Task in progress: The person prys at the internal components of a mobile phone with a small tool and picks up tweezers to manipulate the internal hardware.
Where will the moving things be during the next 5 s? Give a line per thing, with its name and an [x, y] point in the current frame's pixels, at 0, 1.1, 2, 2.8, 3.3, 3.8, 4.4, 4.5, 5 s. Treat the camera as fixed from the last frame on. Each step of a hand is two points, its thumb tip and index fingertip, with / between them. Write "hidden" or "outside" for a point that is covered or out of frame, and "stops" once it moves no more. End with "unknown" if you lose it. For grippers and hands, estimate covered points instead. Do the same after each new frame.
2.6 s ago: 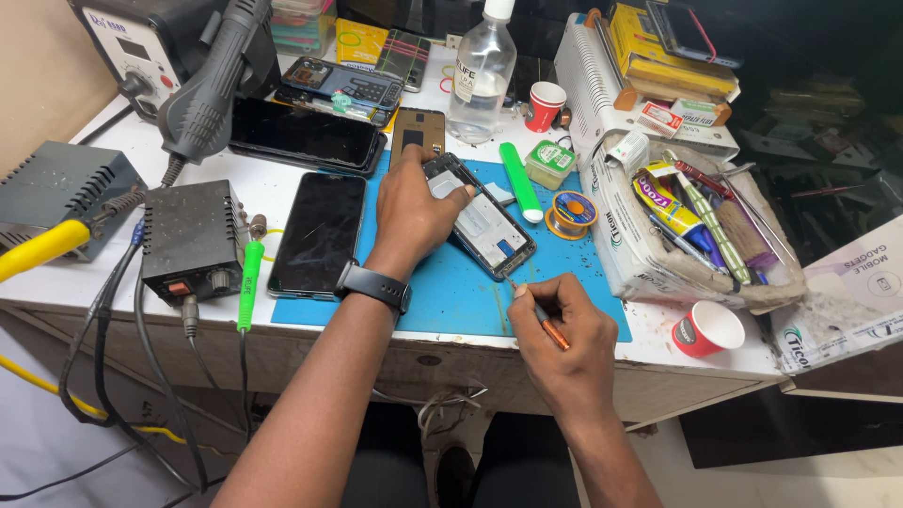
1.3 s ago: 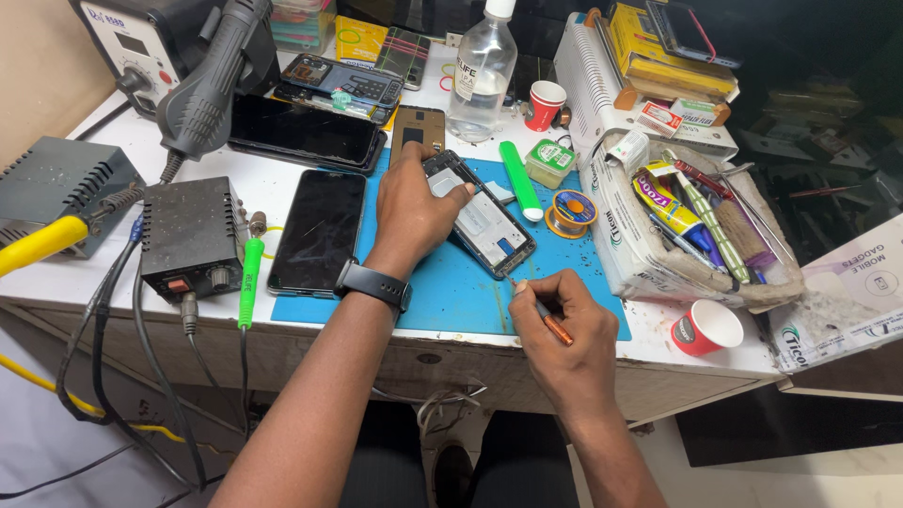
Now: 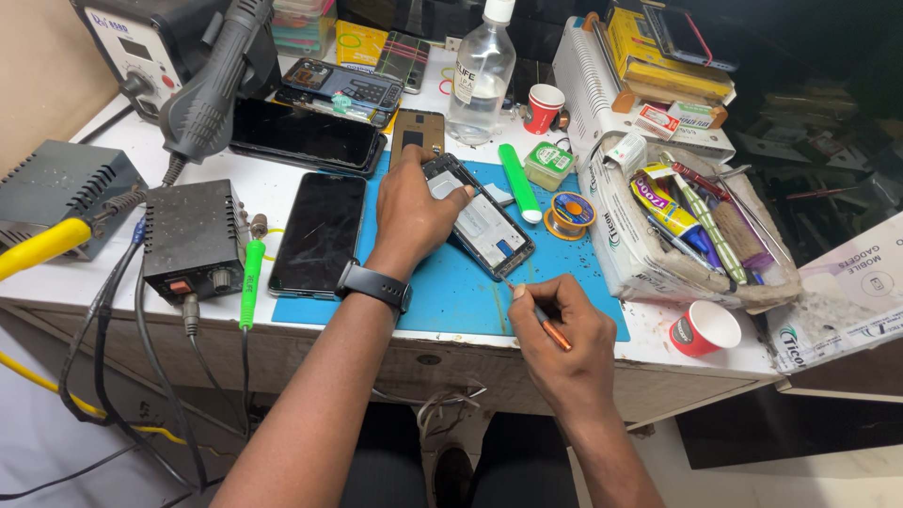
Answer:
opened phone chassis with silver inner plate: [476, 217] [474, 217] [476, 216] [471, 217] [474, 219] [462, 230] [453, 320] [447, 315] [446, 316]
thin pry tool with black grip and copper end: [539, 316] [540, 316] [557, 312] [529, 294] [569, 283] [619, 289] [686, 299] [689, 279] [569, 327]
left hand: [470, 193]/[432, 161] [471, 192]/[430, 159] [471, 192]/[431, 158] [471, 194]/[430, 158] [470, 193]/[431, 157] [443, 193]/[403, 162] [451, 307]/[425, 296] [444, 303]/[417, 289] [441, 313]/[416, 283]
right hand: [518, 290]/[524, 301] [517, 293]/[527, 307] [532, 281]/[535, 287] [531, 283]/[503, 260] [548, 269]/[552, 254] [591, 284]/[585, 250] [638, 298]/[637, 292] [660, 293]/[647, 291] [546, 312]/[545, 294]

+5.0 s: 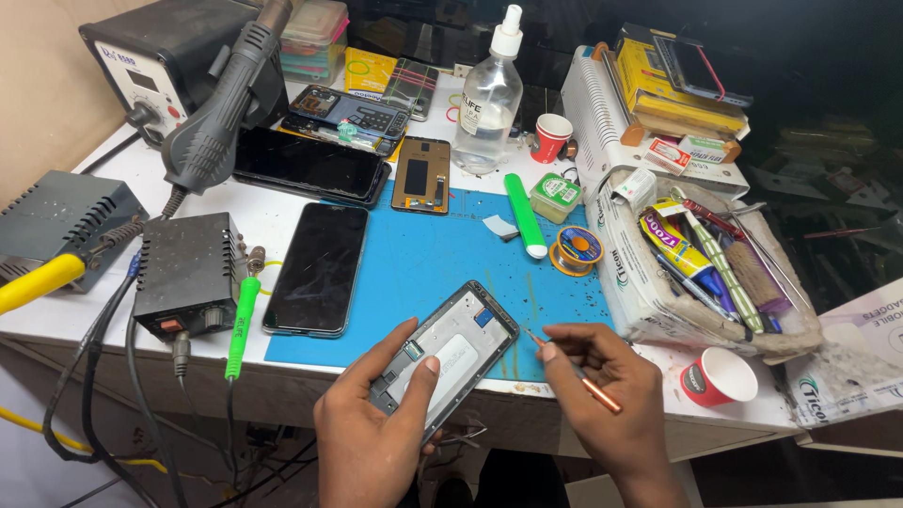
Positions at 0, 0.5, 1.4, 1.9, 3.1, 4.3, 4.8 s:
thin pry tool with black grip and copper end: [573, 371] [568, 364] [575, 352] [568, 357] [539, 374] [549, 363] [563, 363]
right hand: [548, 354]/[548, 334] [542, 345]/[543, 341] [549, 334]/[543, 334] [540, 343]/[542, 344] [516, 359]/[528, 350] [524, 345]/[531, 345] [539, 341]/[542, 348]

